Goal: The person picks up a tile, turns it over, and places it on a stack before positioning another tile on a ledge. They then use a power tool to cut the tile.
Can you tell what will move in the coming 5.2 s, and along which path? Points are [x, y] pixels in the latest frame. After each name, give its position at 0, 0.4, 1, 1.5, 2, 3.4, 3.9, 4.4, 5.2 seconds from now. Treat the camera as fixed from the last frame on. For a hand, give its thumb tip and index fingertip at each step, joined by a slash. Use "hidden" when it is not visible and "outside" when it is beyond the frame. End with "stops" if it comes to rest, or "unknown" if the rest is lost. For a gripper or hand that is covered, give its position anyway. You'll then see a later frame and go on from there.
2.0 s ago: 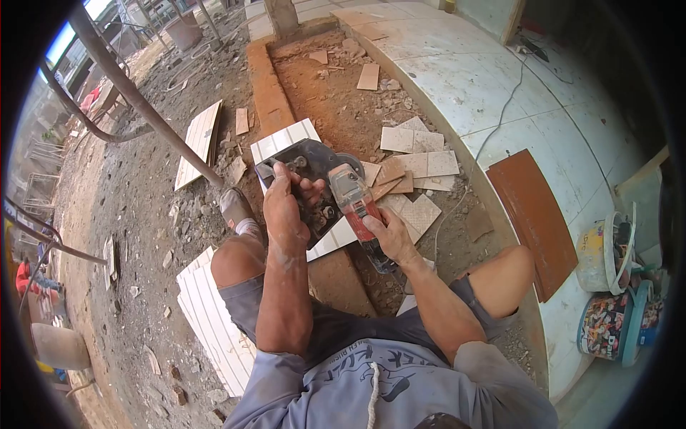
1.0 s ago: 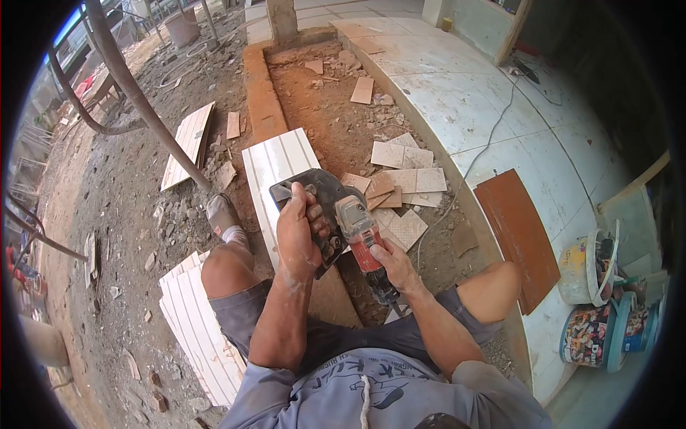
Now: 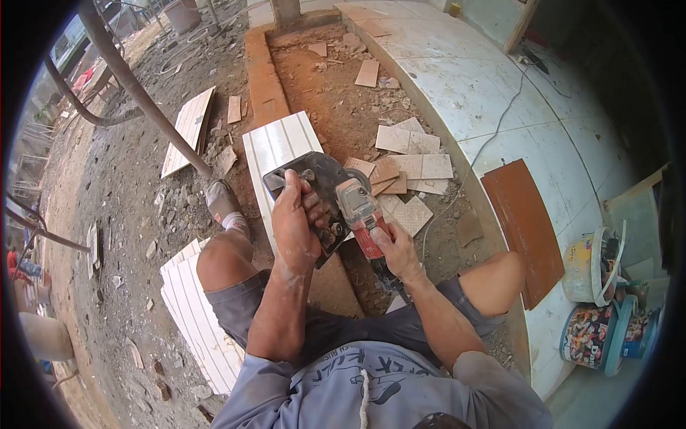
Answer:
red angle grinder with black guide base: [343, 209] [340, 213] [335, 208] [337, 182] [329, 110] [303, 98] [303, 99] [301, 101] [297, 103]
white tile with tan stripes: [281, 148] [281, 148] [281, 148] [281, 148] [297, 188] [299, 178] stops
left hand: [286, 172]/[305, 191] [285, 178]/[303, 196] [255, 172]/[277, 188] [264, 139]/[289, 154] [256, 192]/[246, 203] [265, 179]/[258, 189] stops
right hand: [375, 230]/[380, 233] [372, 230]/[379, 231] [376, 264]/[361, 249] [356, 248]/[354, 239] [335, 139]/[337, 141] [310, 110]/[315, 117] [309, 113]/[314, 118] [308, 113]/[314, 118] [304, 115]/[308, 123]

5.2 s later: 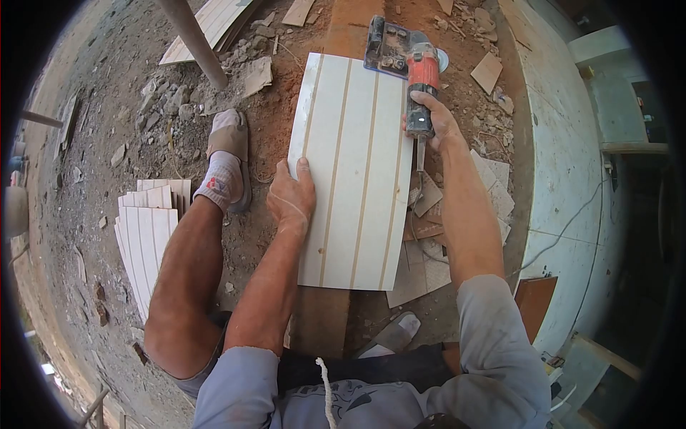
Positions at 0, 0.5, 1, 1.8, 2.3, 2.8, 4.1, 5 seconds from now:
red angle grinder with black guide base: [415, 68] [412, 68] [410, 63] [413, 69] [414, 74] [413, 77] [416, 82] [416, 84]
right hand: [415, 94]/[411, 105] [413, 94]/[410, 103] [409, 87]/[407, 96] [414, 94]/[412, 103] [414, 101]/[411, 109] [414, 104]/[412, 113] [414, 110]/[410, 121] [414, 112]/[410, 123]

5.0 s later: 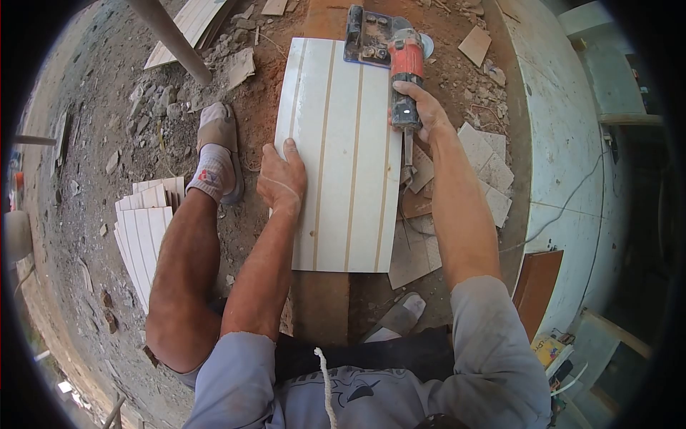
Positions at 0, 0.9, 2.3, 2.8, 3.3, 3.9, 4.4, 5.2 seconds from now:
red angle grinder with black guide base: [398, 57] [428, 67] [431, 72] [431, 73] [432, 76] [429, 77] [431, 79] [422, 73]
white tile with tan stripes: [340, 157] [315, 146] [306, 149] [312, 152] [317, 153] [314, 153] [313, 154] [321, 152]
left hand: [289, 143]/[276, 156] [307, 141]/[284, 141] [304, 138]/[280, 132] [311, 139]/[286, 138] [318, 137]/[295, 141] [314, 139]/[292, 138] [314, 139]/[289, 137] [306, 133]/[285, 150]
right hand: [398, 84]/[395, 97] [415, 97]/[406, 101] [417, 103]/[407, 105] [418, 106]/[407, 107] [419, 109]/[408, 111] [416, 111]/[406, 112] [417, 115]/[407, 114] [411, 114]/[403, 115]

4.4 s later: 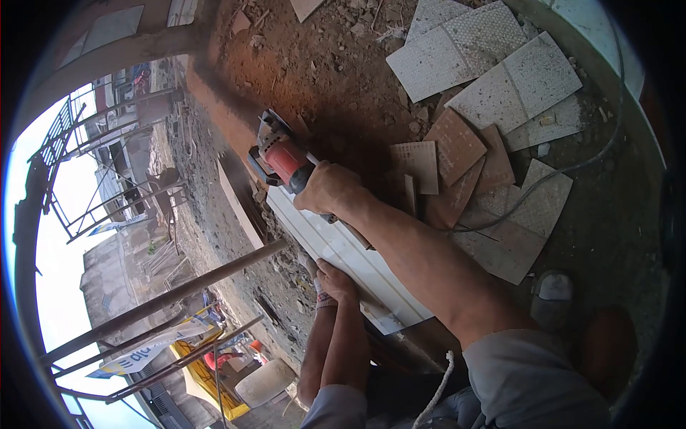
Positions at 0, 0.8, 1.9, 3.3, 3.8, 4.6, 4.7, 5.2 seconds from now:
red angle grinder with black guide base: [282, 158] [279, 161] [284, 165] [288, 167] [289, 169] stops
right hand: [308, 203]/[325, 181] [309, 203]/[327, 183] [313, 207]/[331, 189] [318, 214]/[338, 190] unknown

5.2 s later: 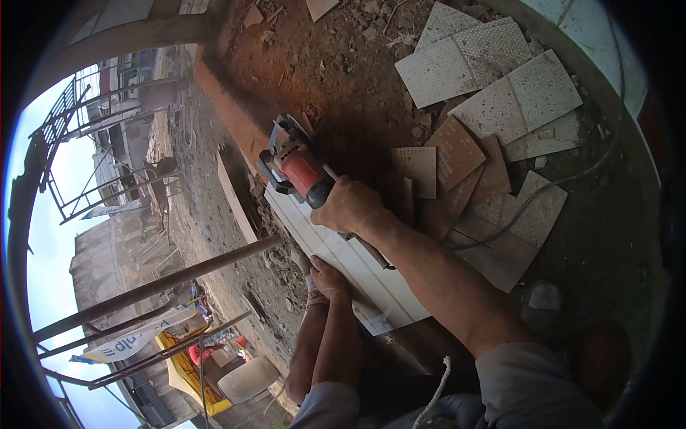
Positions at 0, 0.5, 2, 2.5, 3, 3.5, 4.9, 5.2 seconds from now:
red angle grinder with black guide base: [297, 166] [298, 168] [304, 174] [306, 176] [309, 179] [310, 179] [287, 160] [288, 160]
white tile with tan stripes: [342, 254] [342, 254] [342, 255] [342, 257] [340, 259] [341, 259] [320, 234] [320, 235]
left hand: [315, 256]/[317, 256] [311, 255]/[320, 258] [339, 292]/[349, 286] [338, 292]/[349, 286] [339, 292]/[351, 285] [337, 291]/[352, 286] [315, 267]/[328, 266] [316, 267]/[326, 267]

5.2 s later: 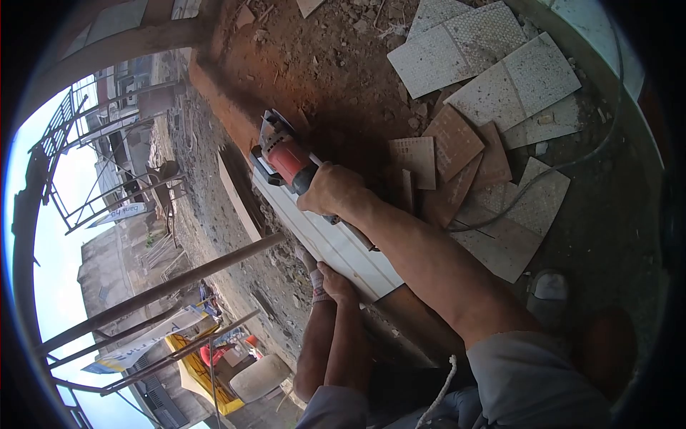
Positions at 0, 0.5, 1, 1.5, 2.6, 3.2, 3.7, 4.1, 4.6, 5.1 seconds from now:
red angle grinder with black guide base: [284, 158] [285, 159] [286, 160] [289, 162] [295, 169] [297, 170] [301, 174] [303, 175] stops

